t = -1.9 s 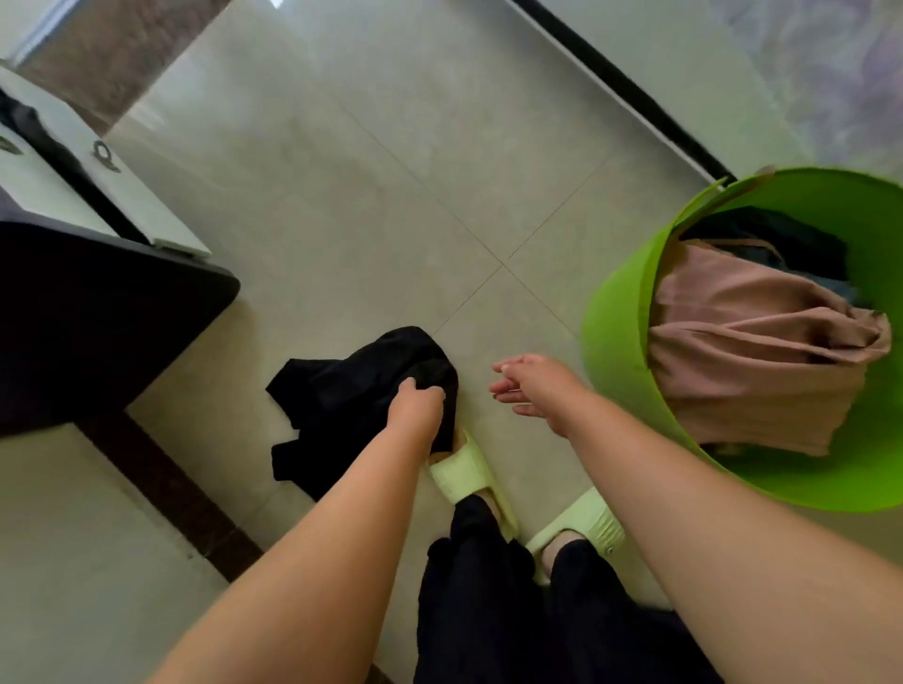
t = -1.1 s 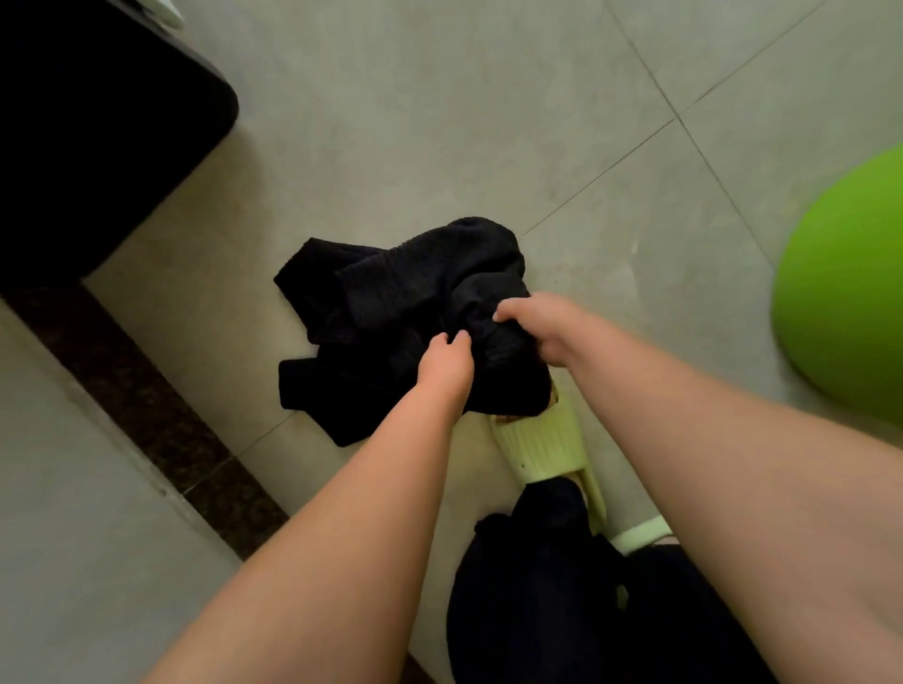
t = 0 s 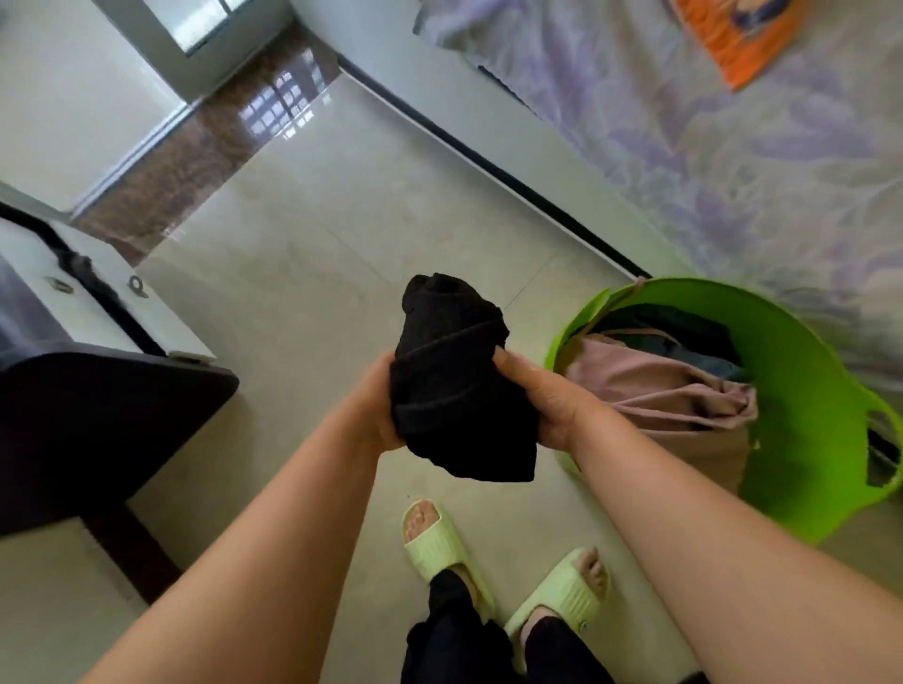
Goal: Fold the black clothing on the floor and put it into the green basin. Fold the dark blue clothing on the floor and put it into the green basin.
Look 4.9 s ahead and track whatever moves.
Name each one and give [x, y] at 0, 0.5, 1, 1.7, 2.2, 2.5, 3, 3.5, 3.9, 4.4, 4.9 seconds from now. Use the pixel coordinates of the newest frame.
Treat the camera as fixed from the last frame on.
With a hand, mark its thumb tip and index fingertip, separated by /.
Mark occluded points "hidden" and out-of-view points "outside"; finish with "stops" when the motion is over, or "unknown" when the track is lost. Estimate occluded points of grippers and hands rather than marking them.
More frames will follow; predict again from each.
black garment: [459, 381] [837, 409] [736, 359] [710, 326] [715, 334] [721, 334] [721, 345] [741, 376] stops
left hand: [434, 347]/[451, 369] [737, 350]/[768, 382] [664, 364]/[647, 357] [628, 280]/[644, 287] [672, 276]/[660, 280] [664, 280]/[663, 283] [694, 401]/[708, 358] [786, 639]/[834, 624] outside outside/[571, 683] outside
right hand: [481, 350]/[469, 357] [900, 398]/[780, 375] [739, 395]/[770, 373] [656, 361]/[648, 321] [653, 356]/[646, 318] [651, 357]/[657, 323] [711, 434]/[711, 411] [774, 662]/[786, 635] outside outside outside

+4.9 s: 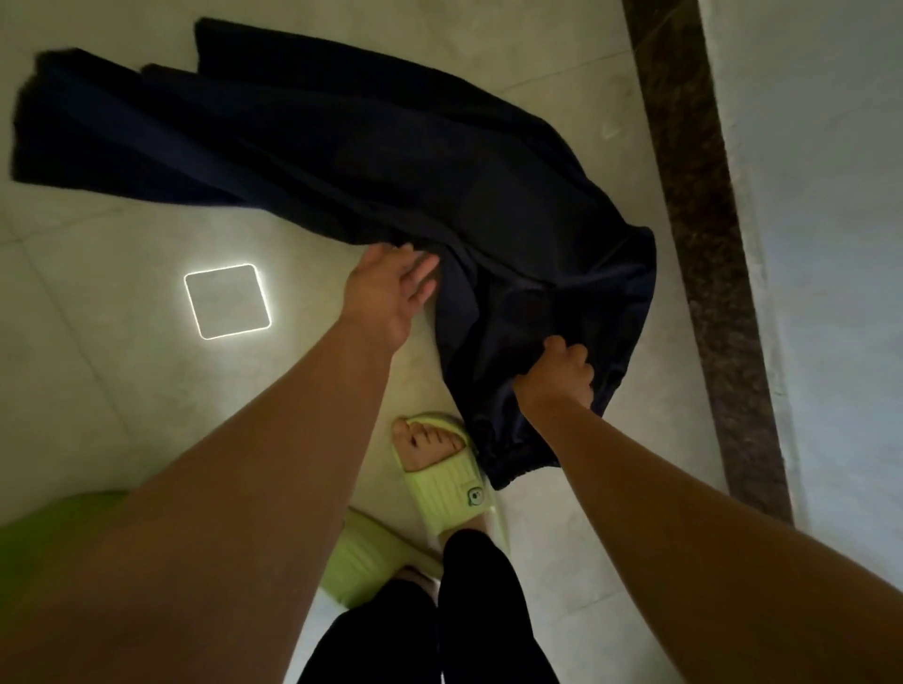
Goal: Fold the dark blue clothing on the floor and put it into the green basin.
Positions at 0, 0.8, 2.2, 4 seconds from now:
dark blue trousers: [430, 197] [452, 207] hidden outside
left hand: [410, 254]/[405, 244] [481, 357]/[470, 389] unknown
right hand: [517, 374]/[552, 340] [503, 383]/[514, 373] unknown

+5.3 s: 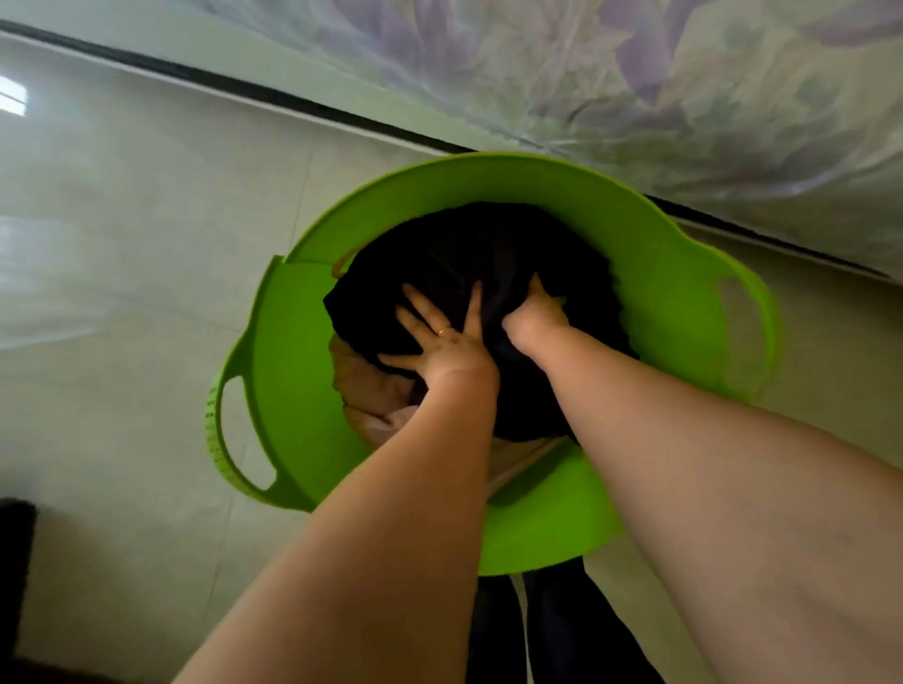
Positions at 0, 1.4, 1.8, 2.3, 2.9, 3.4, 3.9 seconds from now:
black garment: hidden [408, 357] [277, 360] outside outside outside hidden
dark blue trousers: [487, 303] [524, 343] [442, 319] [169, 265] outside outside outside
green plastic basin: [494, 360] [468, 385] [401, 359] [85, 271] outside outside outside
left hand: [461, 344]/[472, 274] [671, 441]/[644, 368] [578, 396]/[579, 348] [269, 393]/[279, 357] outside/[13, 225] [2, 220]/[11, 208] outside
right hand: [506, 314]/[534, 267] [711, 411]/[665, 379] [616, 357]/[607, 362] [319, 362]/[320, 371] [55, 176]/[63, 198] outside outside

